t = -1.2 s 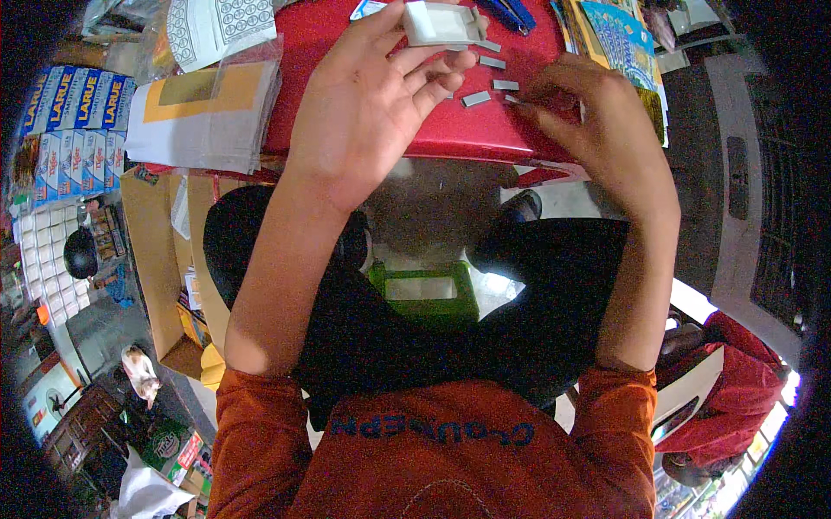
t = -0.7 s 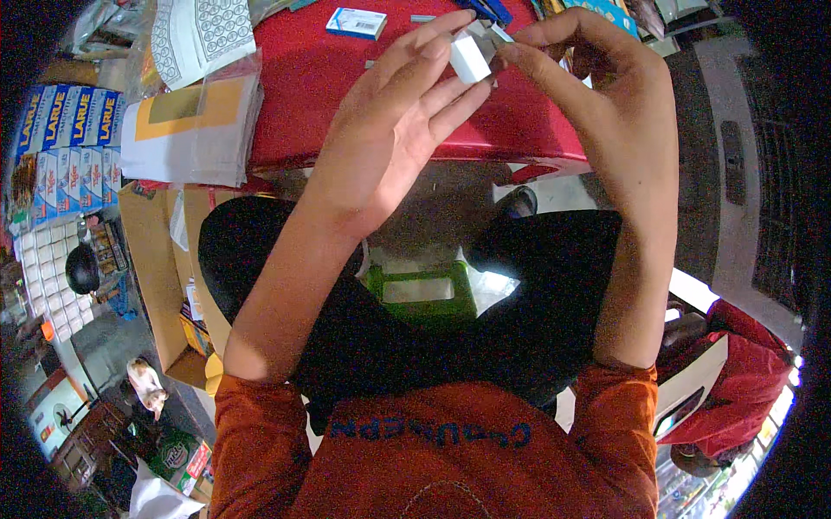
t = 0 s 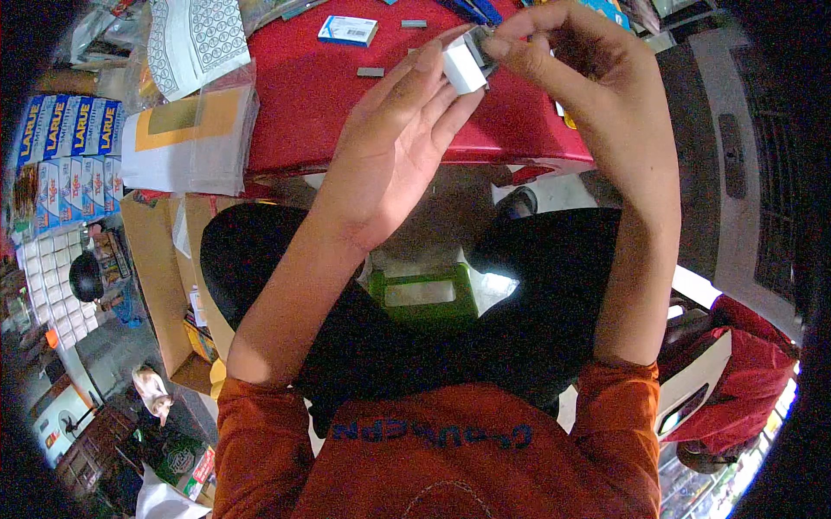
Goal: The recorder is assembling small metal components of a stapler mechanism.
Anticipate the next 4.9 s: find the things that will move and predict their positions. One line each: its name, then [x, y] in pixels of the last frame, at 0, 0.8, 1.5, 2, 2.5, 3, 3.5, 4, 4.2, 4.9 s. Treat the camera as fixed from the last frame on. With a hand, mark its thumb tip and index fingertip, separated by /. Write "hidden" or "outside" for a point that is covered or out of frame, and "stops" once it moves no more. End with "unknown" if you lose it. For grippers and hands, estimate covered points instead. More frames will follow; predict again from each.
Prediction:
small white cardboard staple tray: [469, 61] [362, 23] [443, 46] [439, 41] [410, 44] [359, 33] [389, 34] [359, 29] [366, 29] [353, 41]
silver staple strip: [474, 86] [474, 86] [455, 32] hidden hidden hidden hidden hidden hidden hidden
left hand: [423, 53]/[464, 36] [298, 29]/[361, 13] [380, 48]/[410, 25] [375, 39]/[427, 26] [337, 37]/[412, 30] [280, 41]/[375, 25] [290, 23]/[395, 5] [252, 59]/outside [261, 55]/[361, 6] [263, 56]/[387, 11]
right hand: [496, 45]/[513, 45] [494, 83]/[495, 62] [485, 26]/[491, 40] [480, 23]/[483, 19] [483, 85]/[452, 47] [473, 99]/[462, 68] [477, 41]/[470, 9] [484, 30]/outside [486, 37]/[477, 5] [482, 46]/[470, 14]

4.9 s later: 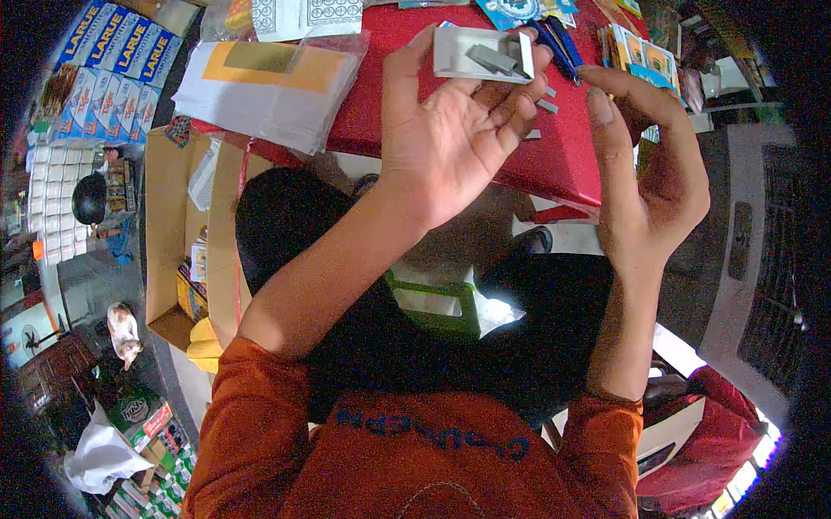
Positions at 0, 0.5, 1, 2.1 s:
small white cardboard staple tray: [483, 54] [529, 82] [557, 138] [554, 101]
left hand: [394, 33]/[518, 42] [467, 44]/[539, 55] [543, 108]/[576, 105] [516, 67]/[557, 86]
right hand: [595, 105]/[594, 76] [580, 110]/[582, 78] [592, 160]/[605, 131] [613, 103]/[620, 100]

